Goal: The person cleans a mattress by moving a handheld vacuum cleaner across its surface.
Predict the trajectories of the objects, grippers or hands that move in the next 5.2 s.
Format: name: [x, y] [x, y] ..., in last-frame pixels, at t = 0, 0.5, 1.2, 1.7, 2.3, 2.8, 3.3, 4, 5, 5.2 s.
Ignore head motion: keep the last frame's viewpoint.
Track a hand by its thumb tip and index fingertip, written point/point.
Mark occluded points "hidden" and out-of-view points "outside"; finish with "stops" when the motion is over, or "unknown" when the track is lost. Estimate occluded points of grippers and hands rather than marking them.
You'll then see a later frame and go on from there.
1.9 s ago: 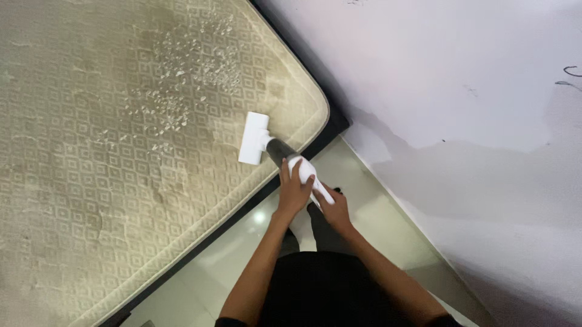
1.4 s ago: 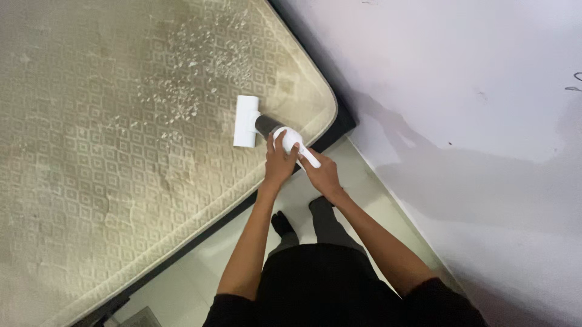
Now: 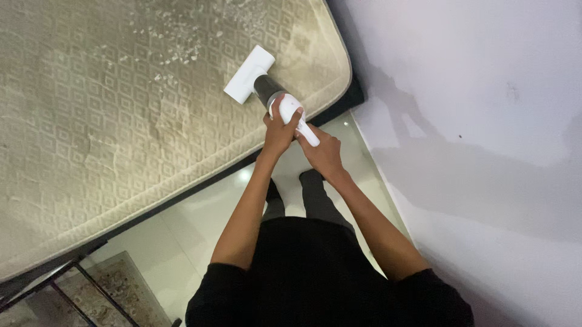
white handheld vacuum cleaner: [275, 97] [274, 123] [262, 101] [275, 106] [267, 72] [284, 123] [276, 107] [285, 127] [278, 117] [282, 125]
left hand: [300, 112]/[282, 94] [295, 143]/[274, 124] [281, 113]/[261, 96] [297, 121]/[278, 104] [288, 89]/[267, 73] [308, 145]/[290, 123] [295, 130]/[280, 108] [302, 150]/[287, 128] [292, 140]/[277, 121] [298, 147]/[285, 126]
right hand: [297, 135]/[299, 129] [294, 165]/[299, 165] [282, 142]/[290, 147] [295, 146]/[302, 152] [288, 114]/[297, 117] [305, 166]/[306, 173] [289, 152]/[291, 163] [296, 172]/[300, 184] [286, 161]/[289, 171] [291, 170]/[293, 178]

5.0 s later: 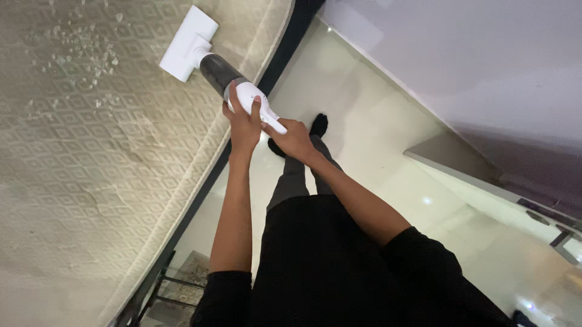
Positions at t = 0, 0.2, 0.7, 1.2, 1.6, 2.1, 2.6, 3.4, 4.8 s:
white handheld vacuum cleaner: [229, 83] [239, 89] [239, 91] [245, 86] [279, 101] [270, 90] [232, 67] [254, 82] [231, 45]
left hand: [257, 100]/[232, 86] [268, 104]/[242, 88] [271, 108]/[245, 92] [279, 94]/[248, 81] [309, 106]/[280, 96] [303, 97]/[275, 87] [261, 71]/[231, 60] [287, 94]/[259, 82] [260, 54]/[233, 40]
right hand: [263, 126]/[273, 132] [273, 131]/[282, 137] [279, 132]/[287, 134] [286, 120]/[299, 129] [322, 130]/[324, 133] [313, 119]/[323, 127] [275, 94]/[285, 104] [297, 117]/[307, 125] [271, 81]/[284, 89]

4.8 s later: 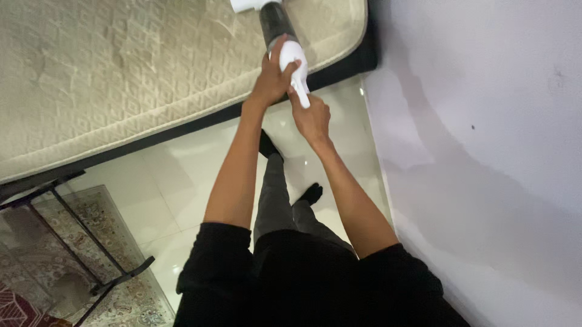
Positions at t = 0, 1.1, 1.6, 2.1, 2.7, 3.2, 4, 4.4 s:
white handheld vacuum cleaner: [279, 36] [308, 107] [291, 49] [284, 67] [255, 43] [261, 47] outside outside
left hand: [297, 63]/[285, 35] [327, 134]/[313, 110] [312, 76]/[296, 49] [308, 94]/[291, 69] [281, 68]/[261, 44] [287, 79]/[270, 50] outside outside
right hand: [290, 90]/[295, 105] [322, 157]/[325, 169] [306, 101]/[309, 117] [303, 121]/[309, 137] [277, 97]/[287, 113] [282, 102]/[296, 120] [266, 17]/[280, 38] [279, 5]/[295, 33]

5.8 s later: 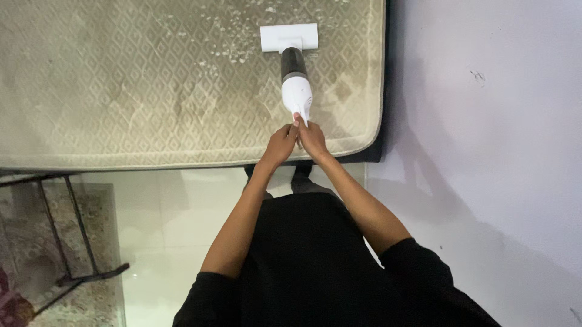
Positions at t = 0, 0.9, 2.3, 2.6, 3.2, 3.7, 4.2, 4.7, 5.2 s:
white handheld vacuum cleaner: [294, 73] [282, 101] [288, 118] [290, 94] [286, 42] [283, 53] [279, 36] [278, 42] [279, 29]
left hand: [296, 123]/[297, 129] [293, 145]/[298, 155] [296, 168]/[286, 163] [299, 148]/[290, 144] [301, 98]/[290, 96] [307, 95]/[295, 100] [288, 70]/[284, 85] [284, 76]/[286, 93] [283, 68]/[284, 83]
right hand: [297, 114]/[298, 134] [298, 149]/[297, 148] [288, 147]/[289, 133] [284, 122]/[282, 104] [283, 70]/[281, 52] [283, 71]/[279, 57] [278, 54]/[274, 42] [277, 61]/[275, 46] [276, 51]/[273, 37]

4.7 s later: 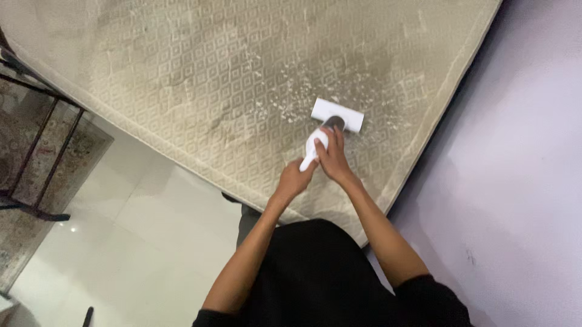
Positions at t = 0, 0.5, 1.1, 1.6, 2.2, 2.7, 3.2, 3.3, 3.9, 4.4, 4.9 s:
white handheld vacuum cleaner: [327, 130] [334, 121] [333, 127] [336, 128] [344, 102] [336, 127] [338, 108] [340, 99] [338, 86] [325, 101] [329, 91]
left hand: [316, 158]/[310, 169] [320, 150]/[313, 160] [319, 157]/[315, 171] [329, 176]/[322, 170] [333, 148]/[329, 143] [325, 178]/[320, 174] [322, 156]/[318, 151] [325, 144]/[321, 139] [324, 134]/[320, 128] [293, 158]/[301, 138] [288, 146]/[299, 130]
right hand: [318, 142]/[323, 129] [322, 134]/[326, 122] [319, 142]/[324, 128] [327, 144]/[329, 131] [334, 114]/[333, 106] [325, 144]/[325, 133] [324, 122]/[328, 112] [326, 116]/[337, 106] [318, 125]/[320, 127] [298, 140]/[303, 138] [305, 132]/[310, 128]

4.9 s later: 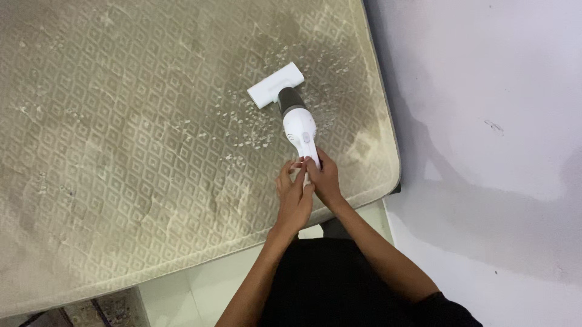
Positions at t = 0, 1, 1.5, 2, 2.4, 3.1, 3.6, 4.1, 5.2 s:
white handheld vacuum cleaner: [294, 108] [277, 87] [286, 119] [273, 120] [271, 89] [271, 134] [262, 100] [278, 126] [258, 93]
left hand: [308, 184]/[302, 162] [293, 112]/[295, 96] [298, 145]/[297, 131] [284, 148]/[282, 133] [288, 109]/[287, 93] [284, 164]/[278, 149] [277, 123]/[271, 106] [295, 154]/[289, 137] [274, 120]/[268, 101]
right hand: [307, 158]/[304, 148] [298, 116]/[305, 104] [302, 155]/[309, 137] [288, 157]/[293, 138] [292, 119]/[299, 104] [289, 179]/[291, 155] [278, 138]/[284, 119] [294, 170]/[300, 148] [274, 134]/[280, 110]

